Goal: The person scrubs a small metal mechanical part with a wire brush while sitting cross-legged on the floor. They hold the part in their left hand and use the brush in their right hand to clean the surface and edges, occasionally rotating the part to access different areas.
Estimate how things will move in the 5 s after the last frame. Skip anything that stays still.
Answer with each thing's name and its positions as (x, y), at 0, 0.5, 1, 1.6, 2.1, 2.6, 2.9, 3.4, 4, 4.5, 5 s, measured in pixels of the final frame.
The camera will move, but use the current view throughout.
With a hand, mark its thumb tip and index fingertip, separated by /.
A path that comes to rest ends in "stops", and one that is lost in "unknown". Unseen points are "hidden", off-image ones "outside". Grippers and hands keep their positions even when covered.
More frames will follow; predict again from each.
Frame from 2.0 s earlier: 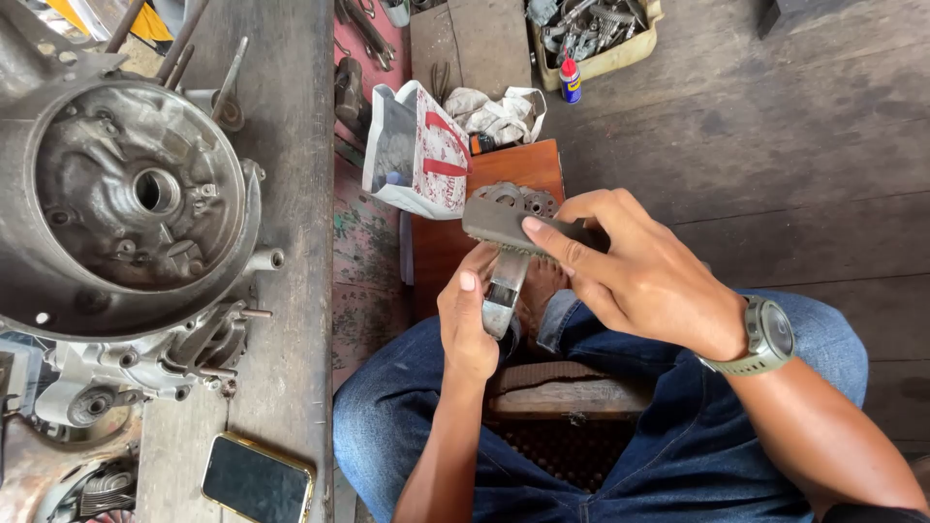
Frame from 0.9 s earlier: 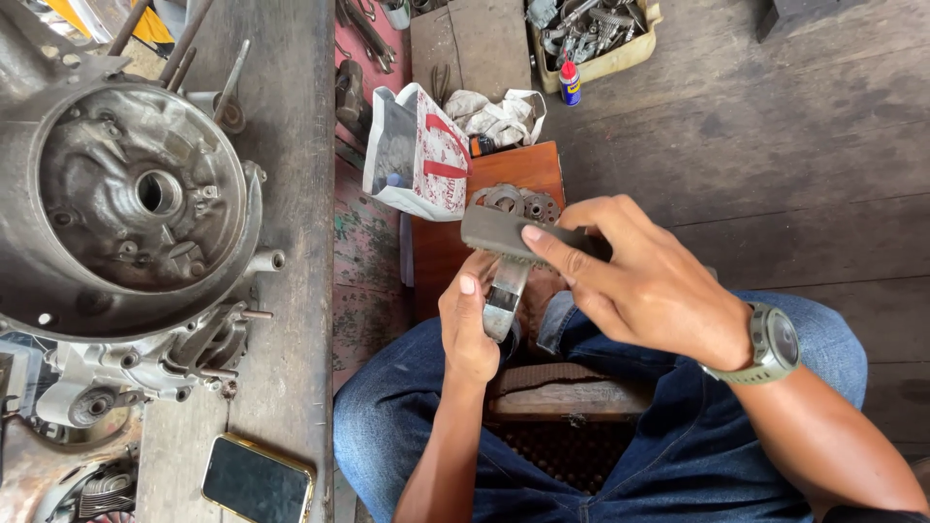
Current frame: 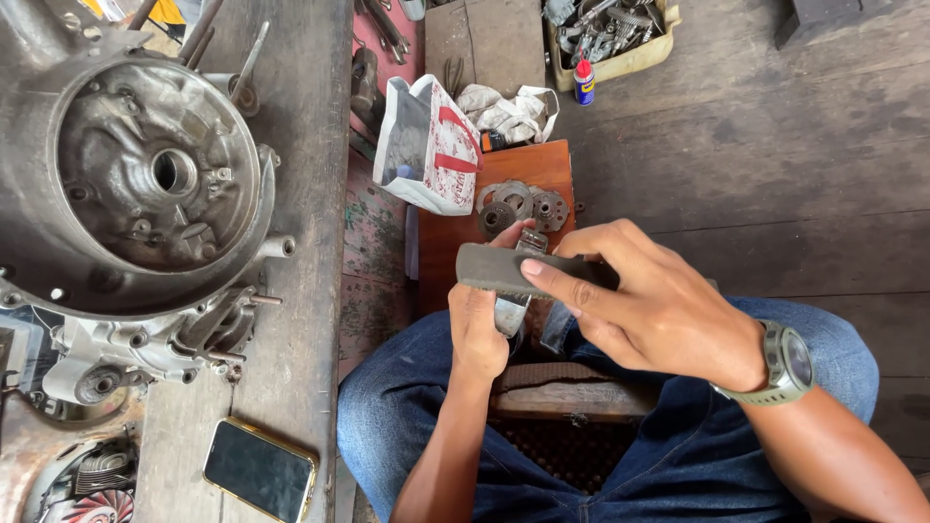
dark wire brush: (514, 270) (537, 232) (521, 248) (483, 271) (521, 239) (528, 261) (538, 272) (540, 250) (533, 252) (521, 272) (537, 244)
round metal clutch part: (511, 309) (517, 295) (509, 301) (481, 316) (505, 306) (522, 307) (528, 315) (523, 305) (520, 303) (513, 312) (519, 300)
left hand: (490, 276)/(522, 228) (481, 283)/(517, 240) (475, 276)/(517, 228) (449, 293)/(489, 242) (462, 289)/(510, 265) (496, 279)/(532, 241) (508, 284)/(543, 243) (494, 289)/(529, 246) (488, 286)/(528, 251) (492, 283)/(524, 240) (491, 283)/(527, 251)
right hand: (580, 304)/(530, 273) (593, 278)/(551, 239) (581, 292)/(536, 251) (554, 300)/(511, 268) (585, 273)/(544, 240) (595, 290)/(548, 255) (595, 312)/(552, 275) (589, 291)/(550, 254) (589, 293)/(545, 257) (580, 306)/(536, 274) (591, 286)/(550, 250)

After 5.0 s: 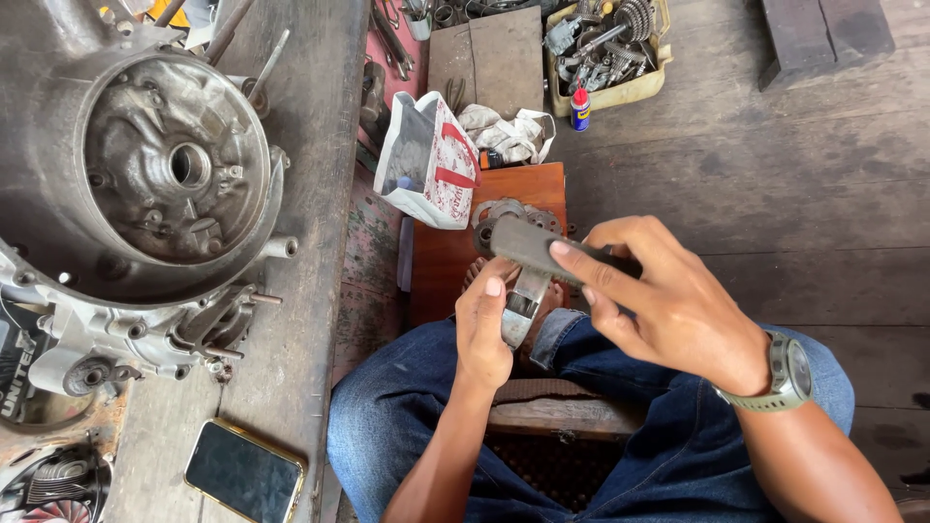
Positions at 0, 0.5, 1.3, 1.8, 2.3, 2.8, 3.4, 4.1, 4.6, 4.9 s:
dark wire brush: (543, 248) (524, 284) (541, 255) (539, 257) (525, 280) (544, 247) (524, 280) stops
right hand: (593, 291)/(556, 254) (584, 314)/(541, 285) (591, 293)/(554, 257) (590, 295)/(554, 259) (584, 310)/(540, 282) (596, 285)/(557, 253) (578, 314)/(540, 285) (579, 311)/(544, 278) (584, 305)/(543, 276) (586, 313)/(543, 284)

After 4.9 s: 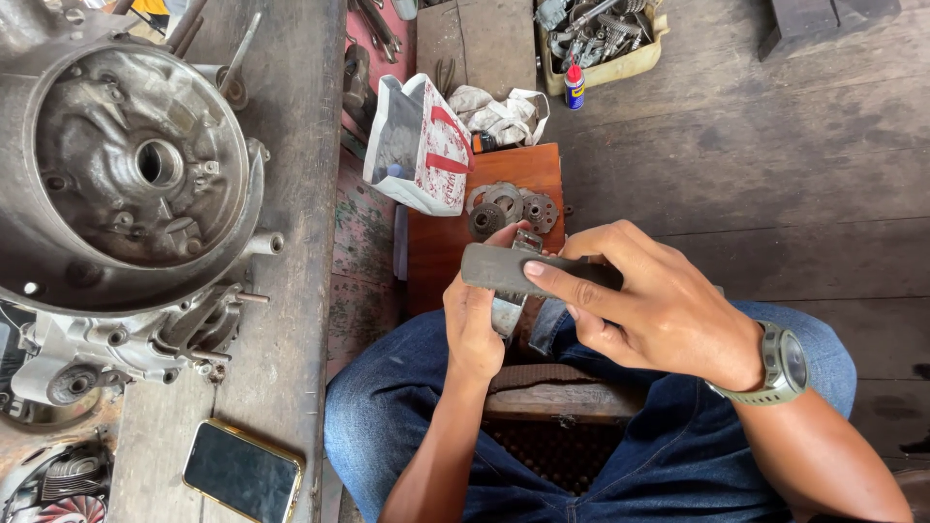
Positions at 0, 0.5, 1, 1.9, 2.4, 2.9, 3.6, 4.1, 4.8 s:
dark wire brush: (516, 270) (531, 244) (529, 246) (514, 269) (536, 234) (516, 269) (531, 242) (513, 274) (520, 253)
round metal clutch part: (507, 308) (513, 297) (514, 297) (511, 307) (521, 292) (513, 306) (519, 297) (510, 311) (511, 302)
left hand: (490, 276)/(518, 230) (490, 271)/(520, 241) (490, 275)/(523, 252) (499, 279)/(520, 233) (499, 279)/(517, 240) (498, 278)/(526, 242) (495, 277)/(526, 255) (496, 281)/(520, 234) (490, 278)/(524, 244)
right hand: (580, 302)/(535, 274) (591, 277)/(547, 245) (587, 280)/(544, 245) (578, 296)/(533, 271) (594, 269)/(550, 235) (578, 299)/(532, 269) (588, 278)/(545, 247) (575, 304)/(532, 277) (576, 288)/(536, 254)

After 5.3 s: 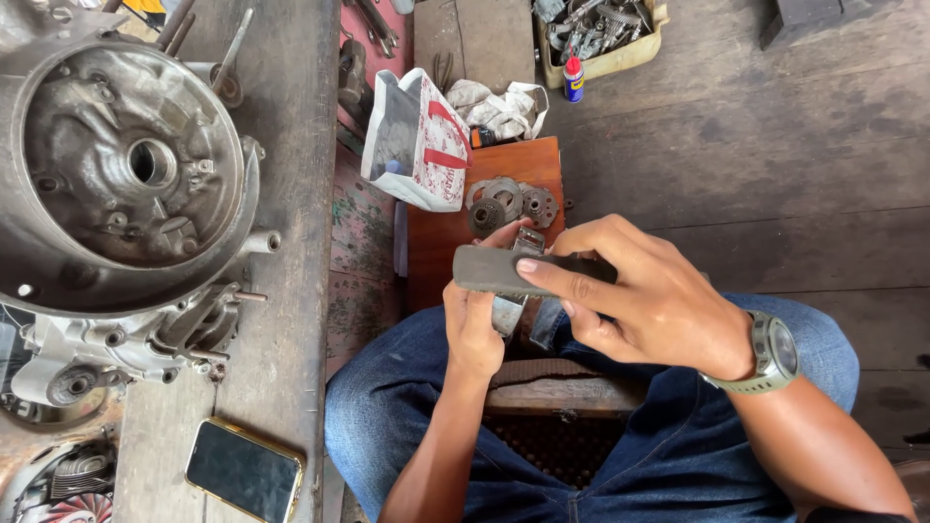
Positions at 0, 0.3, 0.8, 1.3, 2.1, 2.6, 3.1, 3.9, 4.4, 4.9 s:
dark wire brush: (509, 270) (514, 263) (509, 270) (524, 232) (545, 228) (548, 246) (549, 217) (526, 244) (539, 218) (534, 221)
round metal clutch part: (507, 308) (509, 301) (508, 306) (513, 287) (535, 288) (545, 296) (532, 281) (519, 293) (520, 280) (517, 281)
left hand: (495, 279)/(518, 229) (493, 275)/(519, 232) (493, 276)/(517, 229) (489, 265)/(522, 242) (516, 294)/(535, 242) (550, 290)/(532, 223) (504, 270)/(527, 233) (482, 264)/(524, 220) (478, 265)/(523, 228) (475, 264)/(519, 234)
right hand: (572, 299)/(527, 271) (570, 293)/(532, 262) (568, 298)/(527, 269) (579, 264)/(538, 231) (601, 259)/(555, 225) (614, 275)/(567, 242) (608, 253)/(565, 217) (586, 284)/(542, 244) (592, 259)/(553, 216) (588, 267)/(549, 221)

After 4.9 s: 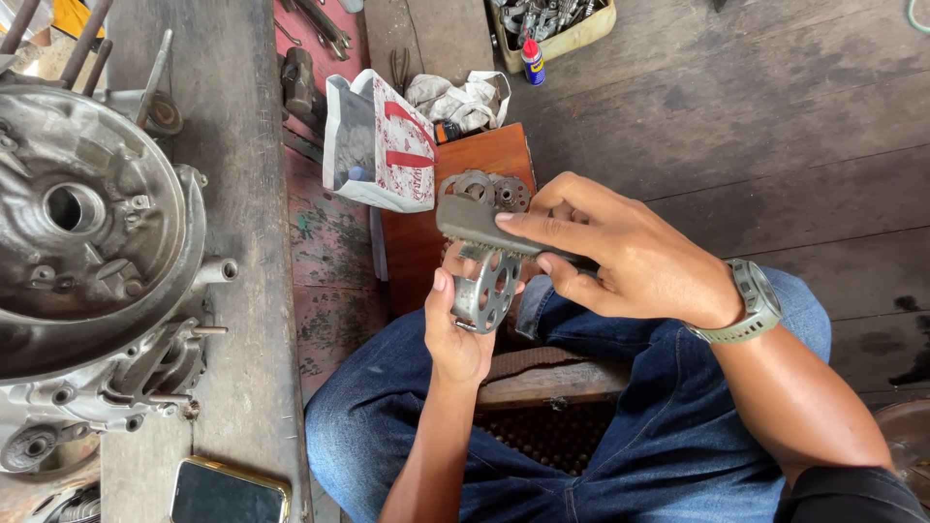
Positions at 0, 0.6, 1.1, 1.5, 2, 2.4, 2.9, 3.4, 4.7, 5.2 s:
dark wire brush: (491, 225) (503, 222) (514, 217) (517, 228) (517, 215) (503, 227) (501, 224) (499, 228) (504, 235) (502, 237)
round metal clutch part: (485, 286) (505, 287) (508, 288) (510, 284) (500, 280) (492, 292) (492, 288) (490, 292) stops
left hand: (440, 274)/(483, 239) (481, 299)/(500, 229) (507, 315)/(504, 241) (515, 316)/(513, 238) (485, 295)/(495, 235) (471, 292)/(496, 235) (468, 286)/(494, 231) (465, 290)/(493, 232) (470, 292)/(501, 237) (460, 284)/(499, 234)
right hand: (552, 265)/(504, 224) (563, 254)/(518, 217) (582, 240)/(530, 208) (586, 253)/(531, 222) (580, 244)/(528, 208) (566, 255)/(518, 220) (564, 248)/(515, 217) (562, 253)/(512, 221) (564, 248)/(516, 228) (564, 245)/(514, 230)

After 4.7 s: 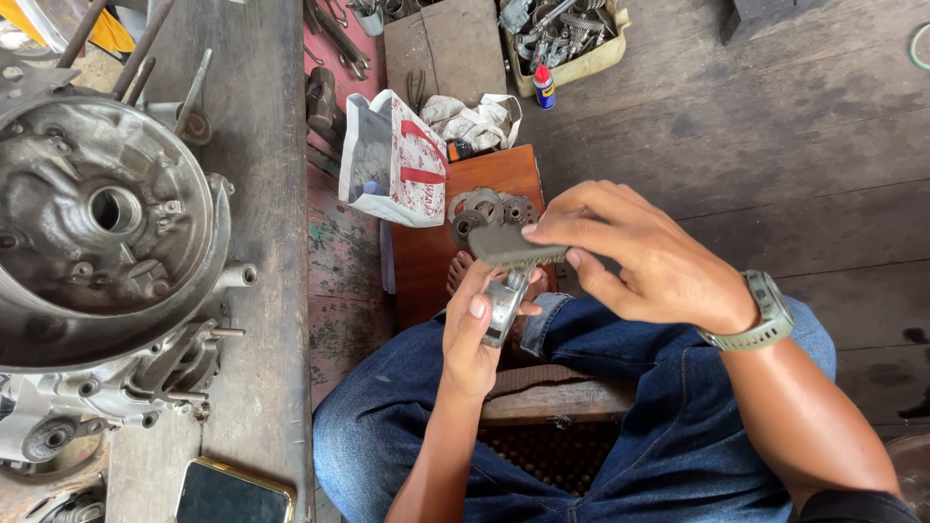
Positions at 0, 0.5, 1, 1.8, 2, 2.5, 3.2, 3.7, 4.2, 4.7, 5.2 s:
dark wire brush: (519, 244) (516, 246) (514, 249) (514, 249) (514, 251) (516, 241) (520, 231) (506, 253) (514, 234) (503, 255) (513, 234)
left hand: (484, 298)/(514, 246) (474, 291)/(513, 243) (475, 293)/(512, 247) (455, 278)/(506, 246) (453, 277)/(501, 246) (454, 276)/(503, 246) (458, 277)/(501, 244) stops

